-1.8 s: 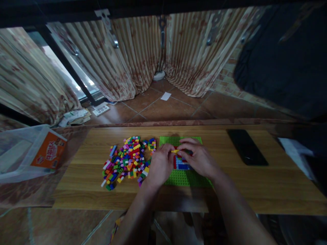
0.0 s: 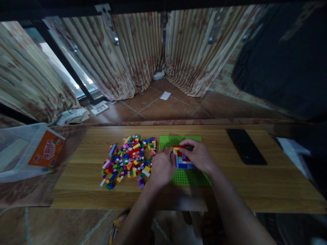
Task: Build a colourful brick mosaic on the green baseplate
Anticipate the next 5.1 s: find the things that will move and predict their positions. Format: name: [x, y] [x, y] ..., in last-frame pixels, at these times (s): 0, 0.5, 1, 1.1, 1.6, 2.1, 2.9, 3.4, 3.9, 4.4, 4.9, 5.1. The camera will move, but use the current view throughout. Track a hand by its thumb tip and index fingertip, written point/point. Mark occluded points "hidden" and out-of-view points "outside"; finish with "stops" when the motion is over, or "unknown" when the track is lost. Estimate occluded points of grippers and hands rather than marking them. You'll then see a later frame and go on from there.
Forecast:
small blue brick: hidden hidden hidden hidden hidden hidden [167, 146] [176, 151] [178, 149] [175, 152] stops
left hand: [172, 154]/[176, 153] [173, 151]/[175, 156] [173, 148]/[175, 155] [173, 149]/[175, 155] [130, 147]/[136, 144] [150, 143]/[153, 139] [166, 148]/[169, 146] [177, 151]/[173, 146] [170, 156]/[171, 151] [173, 159]/[177, 160] stops
right hand: [180, 148]/[179, 147] [179, 149]/[178, 145] [178, 150]/[179, 147] [178, 151]/[179, 147] [185, 145]/[185, 145] [184, 144]/[183, 145] [187, 143]/[184, 143] [176, 152]/[169, 151] [180, 149]/[175, 148] [178, 150]/[176, 151] stops

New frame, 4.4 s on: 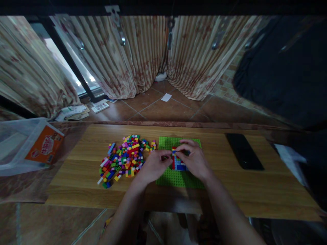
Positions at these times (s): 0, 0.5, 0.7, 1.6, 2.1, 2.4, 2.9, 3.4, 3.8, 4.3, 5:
left hand: [173, 161]/[176, 162] [172, 162]/[176, 165] [172, 162]/[178, 164] [170, 153]/[172, 146] [169, 152]/[171, 145] [168, 155]/[171, 148] [171, 155]/[174, 151] [173, 157]/[176, 151] [171, 157]/[174, 151] [154, 150]/[159, 145] [122, 152]/[127, 146]
right hand: [177, 151]/[175, 152] [176, 152]/[175, 154] [176, 152]/[175, 155] [171, 155]/[170, 152] [187, 144]/[184, 145] [193, 146]/[188, 145] [187, 148]/[182, 149] [184, 150]/[181, 148] [187, 148]/[185, 143] [196, 141]/[194, 142] [151, 159]/[148, 160]

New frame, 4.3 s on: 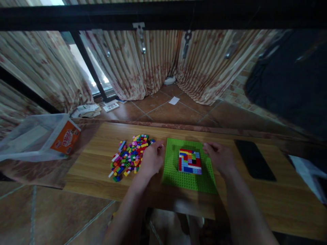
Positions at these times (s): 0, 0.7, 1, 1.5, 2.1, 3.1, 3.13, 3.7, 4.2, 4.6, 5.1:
white brick: hidden [158, 165] [158, 165] [154, 167] [150, 169] [158, 152] [158, 152] [193, 138] [198, 150] [196, 152] [196, 152]
left hand: [162, 149]/[167, 146] [132, 149]/[137, 144] [133, 152]/[139, 147] [139, 149]/[144, 143] [139, 147]/[144, 146] [161, 151]/[160, 149] [162, 151]/[160, 150] [154, 150]/[157, 152] [155, 151]/[159, 153] [157, 150]/[160, 152] [157, 149]/[160, 151]
right hand: [204, 144]/[202, 146] [160, 158]/[156, 158] [162, 166]/[158, 164] [155, 168]/[152, 169] [154, 172]/[150, 173] [160, 154]/[155, 154] [161, 154]/[156, 154] [196, 141]/[191, 140] [203, 150]/[200, 152] [201, 151]/[196, 153] [199, 152]/[194, 153]

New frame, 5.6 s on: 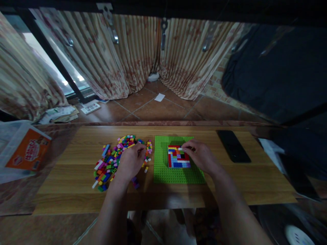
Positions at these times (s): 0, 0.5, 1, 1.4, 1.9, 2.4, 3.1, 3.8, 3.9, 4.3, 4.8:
left hand: [144, 150]/[147, 151] [143, 150]/[146, 150] [143, 150]/[146, 150] [129, 146]/[131, 145] [123, 149]/[128, 148] [114, 150]/[120, 148] [83, 159]/[90, 151] [39, 167]/[38, 162] [36, 165]/[36, 163] [33, 162]/[35, 164] [32, 162]/[33, 163]
right hand: [184, 148]/[182, 151] [182, 148]/[181, 145] [181, 148]/[180, 146] [196, 132]/[195, 136] [147, 170]/[144, 175] [135, 190]/[133, 184] [124, 190]/[121, 194] [129, 171]/[125, 172] [127, 166]/[125, 164] [124, 165]/[122, 167] [128, 156]/[125, 153]

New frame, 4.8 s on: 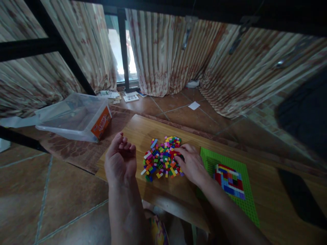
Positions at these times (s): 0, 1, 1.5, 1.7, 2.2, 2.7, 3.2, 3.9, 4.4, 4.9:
small yellow brick: hidden hidden [232, 151] [261, 163] [248, 168] [246, 170] [246, 171] [246, 169] [201, 176] [195, 180]
left hand: [123, 134]/[122, 135] [134, 135]/[128, 137] [153, 136]/[146, 134] [165, 136]/[159, 134] [194, 153]/[191, 151] [195, 154]/[191, 150] [192, 152]/[188, 149] [184, 149]/[182, 147] [178, 159]/[183, 157] [179, 163]/[185, 162]
right hand: [177, 156]/[173, 151] [177, 152]/[178, 151] [231, 157]/[225, 153] [259, 166]/[251, 161] [251, 171]/[243, 166] [245, 172]/[236, 169] [247, 169]/[235, 164] [247, 171]/[239, 167] [204, 178]/[199, 179] [197, 175]/[192, 178]

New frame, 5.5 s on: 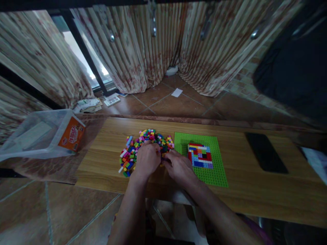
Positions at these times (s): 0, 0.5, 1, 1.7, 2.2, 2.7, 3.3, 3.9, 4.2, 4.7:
small white brick: hidden [175, 146] [193, 144] [206, 146] stops
left hand: [156, 152]/[159, 153] [176, 147]/[176, 146] [192, 149]/[193, 146] [191, 148]/[191, 147] [189, 148]/[190, 148] [188, 149]/[190, 148] [182, 144]/[181, 142] [146, 138]/[147, 133] [142, 138]/[142, 134] [142, 138]/[141, 135]
right hand: [164, 161]/[164, 163] [178, 147]/[173, 145] [198, 144]/[192, 146] [209, 144]/[202, 146] [206, 144]/[203, 146] [205, 145]/[203, 145] [228, 131]/[223, 135] [192, 147]/[189, 149] [169, 164]/[165, 167] [166, 161]/[161, 164]

